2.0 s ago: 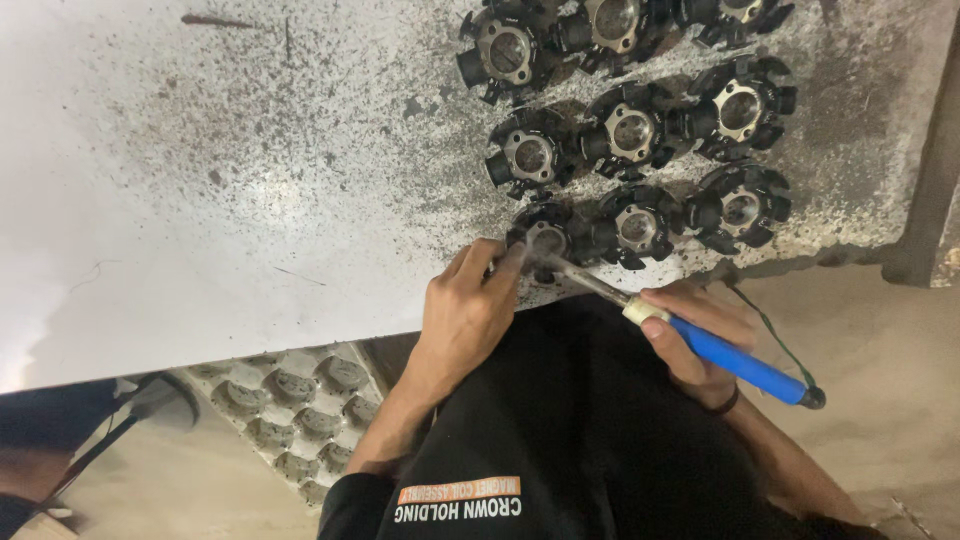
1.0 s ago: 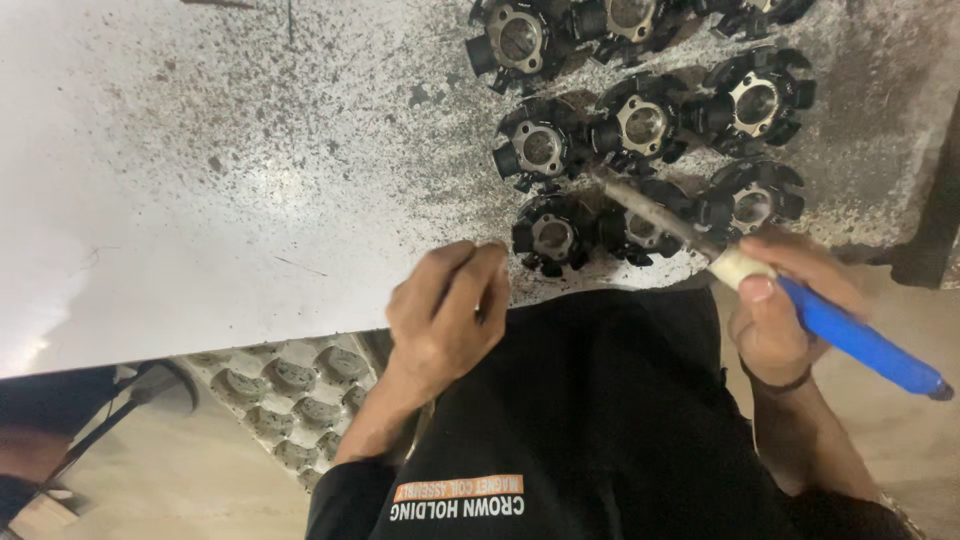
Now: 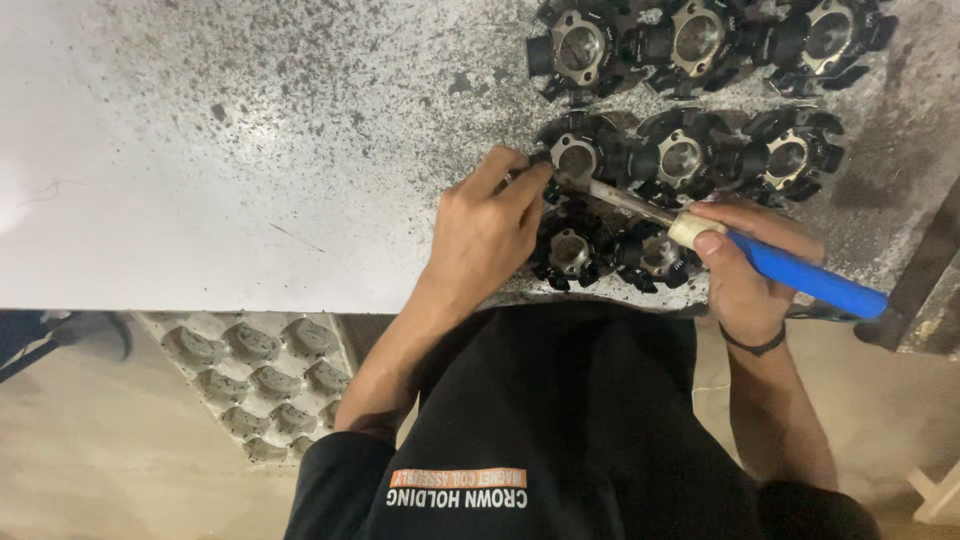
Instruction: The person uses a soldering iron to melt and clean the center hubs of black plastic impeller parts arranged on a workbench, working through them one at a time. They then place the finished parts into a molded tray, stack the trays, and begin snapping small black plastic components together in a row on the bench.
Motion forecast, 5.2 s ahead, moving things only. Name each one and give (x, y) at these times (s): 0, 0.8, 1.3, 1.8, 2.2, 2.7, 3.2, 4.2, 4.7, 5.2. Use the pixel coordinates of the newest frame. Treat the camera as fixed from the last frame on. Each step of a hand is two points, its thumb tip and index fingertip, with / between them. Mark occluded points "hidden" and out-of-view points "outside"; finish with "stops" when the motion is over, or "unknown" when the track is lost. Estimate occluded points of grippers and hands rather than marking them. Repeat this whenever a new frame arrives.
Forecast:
blue-handled soldering iron: (727, 246) (722, 247) (761, 132) (755, 127) (751, 128) (753, 129) (753, 127) outside outside outside
long thin solder wire: hidden hidden (451, 302) (449, 263) (457, 266) (458, 271) (456, 265) (439, 201) (447, 171) (450, 193)
left hand: (531, 192)/(547, 169) (538, 182)/(545, 166) (509, 77)/(545, 38) (538, 59)/(552, 42) (536, 65)/(551, 41) (538, 60)/(548, 46) (538, 48)/(546, 37) outside outside outside
right hand: (698, 239)/(696, 214) (697, 243)/(698, 213) (738, 122)/(772, 98) (722, 118)/(726, 91) (715, 122)/(723, 89) (724, 118)/(729, 89) (730, 120)/(738, 86) outside outside outside

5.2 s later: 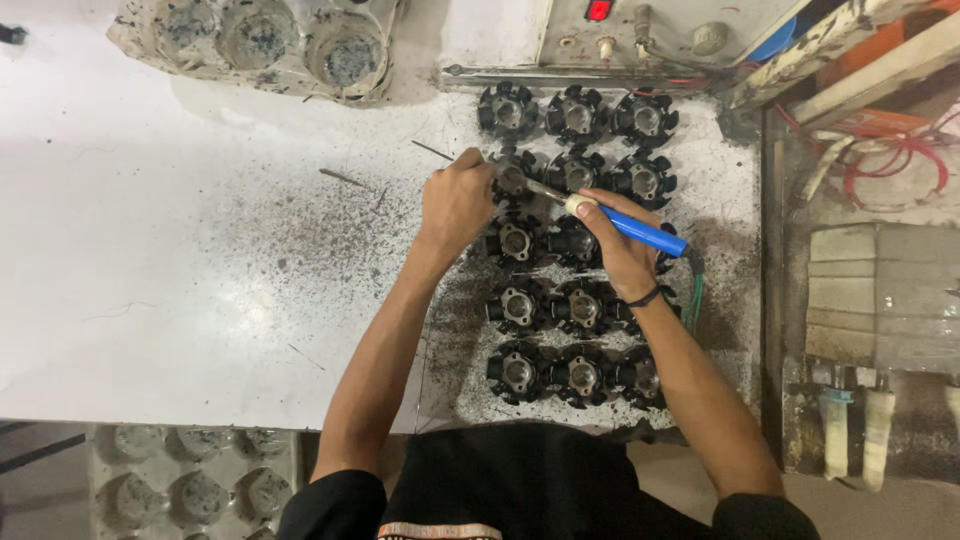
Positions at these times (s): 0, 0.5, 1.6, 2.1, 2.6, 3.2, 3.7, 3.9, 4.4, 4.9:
blue-handled soldering iron: (607, 214) (602, 216) (601, 139) (603, 140) (601, 140) (665, 163) (670, 155) (667, 157) stops
long thin solder wire: (426, 337) (428, 341) (412, 319) (412, 316) (413, 307) hidden hidden hidden (429, 372) (428, 366)
left hand: (483, 182)/(490, 178) (479, 181)/(484, 175) (481, 113)/(487, 115) (483, 116)/(490, 113) (486, 110)/(488, 108) (538, 119)/(557, 102) (550, 117)/(552, 118) stops
right hand: (583, 208)/(583, 192) (580, 211)/(582, 194) (579, 132)/(574, 121) (579, 133)/(576, 121) (580, 133)/(577, 120) (648, 149)/(646, 139) (651, 148)/(646, 138) (651, 147)/(646, 137) (649, 151)/(645, 141) (645, 154)/(642, 142)

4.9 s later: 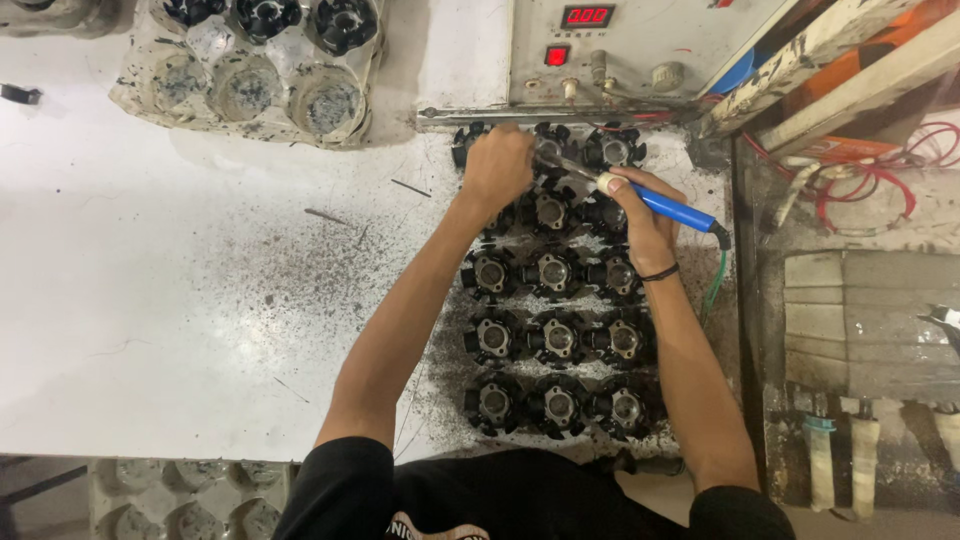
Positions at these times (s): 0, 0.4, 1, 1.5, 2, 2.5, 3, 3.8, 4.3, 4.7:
blue-handled soldering iron: (633, 192) (645, 259) (640, 257) (640, 262) (639, 260) (644, 339) (647, 333) (644, 334) (676, 391) (652, 419)
left hand: (526, 151)/(528, 153) (518, 193)/(528, 186) (525, 217)/(532, 209) (527, 214)/(536, 208) (531, 208)/(534, 200) (525, 282)/(532, 276) (525, 284)/(537, 273) (528, 282)/(536, 275) (516, 306)/(521, 292) (533, 355)/(538, 343)
right hand: (613, 186)/(612, 174) (628, 245)/(629, 228) (624, 248)/(618, 235) (623, 251)/(623, 236) (625, 252)/(623, 235) (626, 327)/(627, 312) (633, 321)/(631, 307) (629, 325)/(630, 307) (664, 378)/(664, 356) (636, 407)/(635, 385)

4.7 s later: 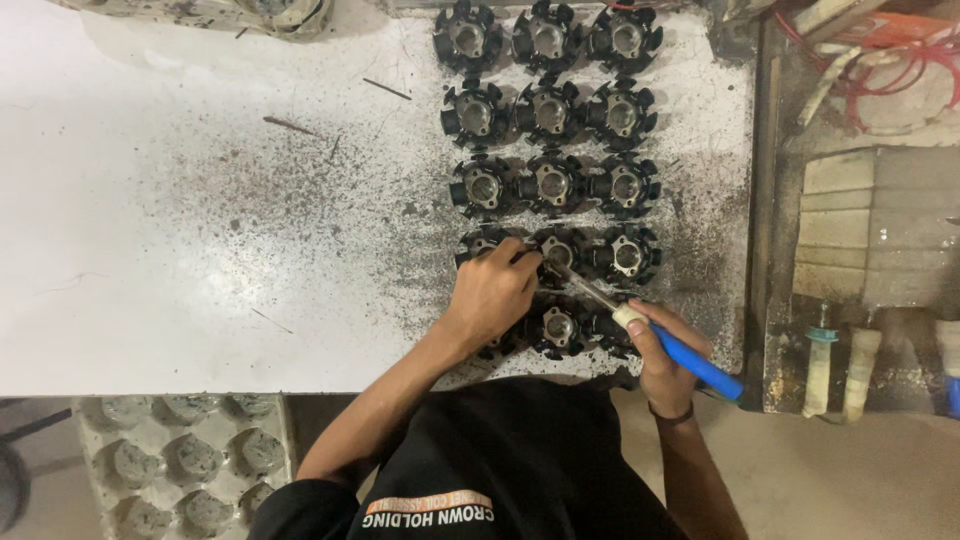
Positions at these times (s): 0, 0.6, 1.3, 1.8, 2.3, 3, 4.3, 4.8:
blue-handled soldering iron: (651, 333) (653, 330) (699, 341) (648, 427) (651, 415) (648, 420) (719, 430) (719, 431)
left hand: (529, 273)/(534, 260) (528, 273)/(535, 261) (530, 264)/(526, 256) (524, 349)/(535, 332) (526, 350)/(538, 331) (525, 347)/(539, 330) (589, 349)/(604, 335) (581, 352)/(598, 338)
right hand: (635, 322)/(635, 300) (638, 319)/(639, 299) (689, 333)/(685, 306) (631, 414)/(630, 392) (633, 400)/(627, 378) (633, 410)/(629, 385) (700, 410)/(691, 394) (704, 416)/(694, 401)

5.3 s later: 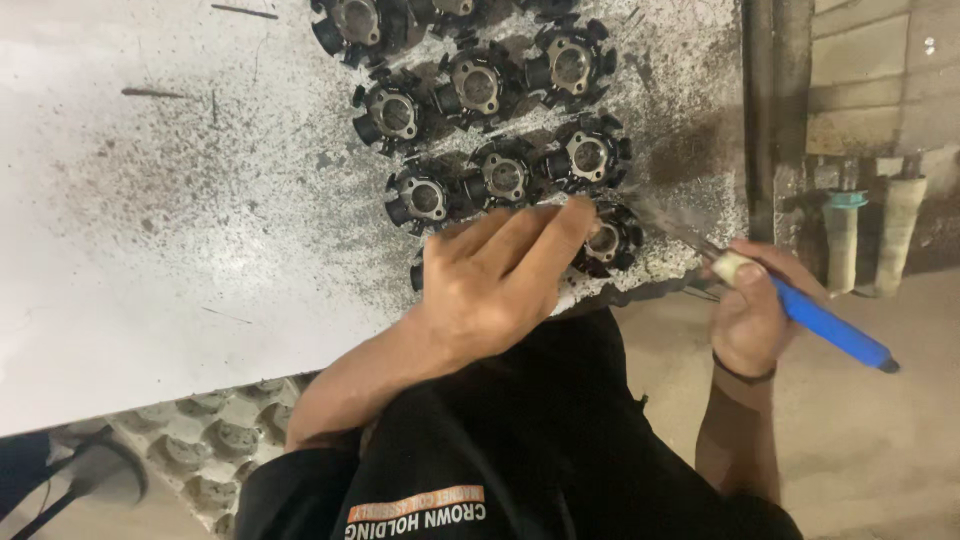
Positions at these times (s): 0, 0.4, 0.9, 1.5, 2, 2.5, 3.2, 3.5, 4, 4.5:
blue-handled soldering iron: (768, 289) (717, 246) (731, 223) (731, 226) (727, 229) (723, 143) (706, 141) (708, 138) (712, 141) (667, 57)
left hand: (553, 231)/(571, 207) (543, 194)/(559, 166) (555, 189)/(559, 178) (555, 191)/(565, 172) (551, 187)/(561, 168) (521, 20)/outside (529, 87)/(543, 73) (538, 87)/(544, 72) (533, 78)/(546, 52) outside
right hand: (752, 273)/(762, 252) (693, 230)/(690, 212) (712, 210)/(702, 196) (713, 211)/(704, 200) (707, 215)/(706, 198) (713, 124)/(725, 102) (689, 121)/(682, 107) (692, 121)/(693, 104) (699, 126)/(708, 103) (649, 33)/(650, 13)

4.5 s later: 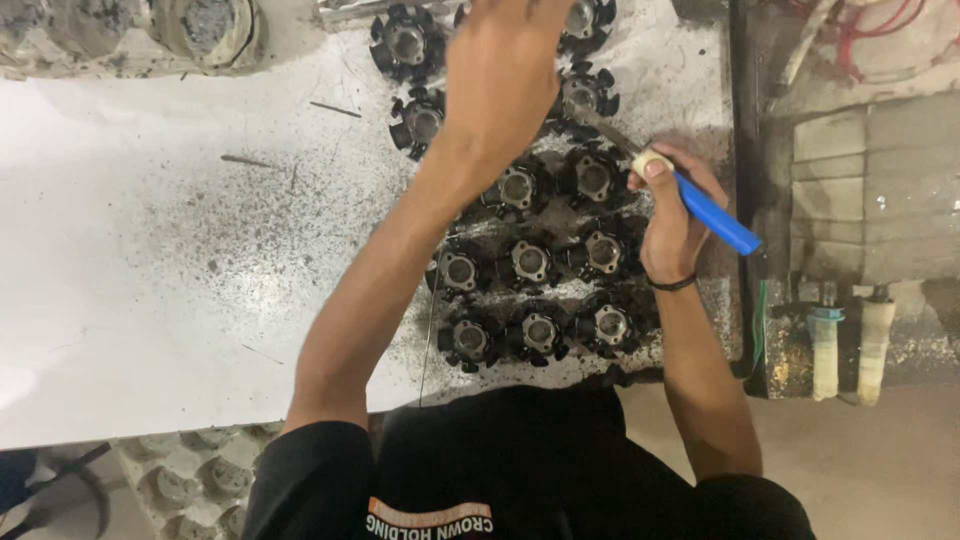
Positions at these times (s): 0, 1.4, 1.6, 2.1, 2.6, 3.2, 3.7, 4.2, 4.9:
blue-handled soldering iron: (672, 183) (681, 177) (682, 177) (678, 175) (649, 95) (656, 106) (662, 101) (666, 103) (661, 95)
long thin solder wire: (434, 293) (427, 320) (428, 325) (430, 330) (432, 230) (443, 236) (446, 235) (453, 229) (446, 227)
left hand: (541, 24)/outside (551, 106)/(556, 103) (550, 112)/(548, 113) (550, 99)/(555, 96) outside (540, 31)/(547, 26) (544, 29)/(549, 26) (544, 24)/(554, 20) (553, 13)/(553, 9)
right hand: (658, 164)/(659, 148) (670, 156)/(664, 149) (671, 157)/(665, 147) (667, 156)/(661, 145) (637, 66)/(636, 50) (645, 84)/(643, 72) (650, 81)/(647, 69) (655, 80)/(650, 71) (650, 75)/(651, 60)

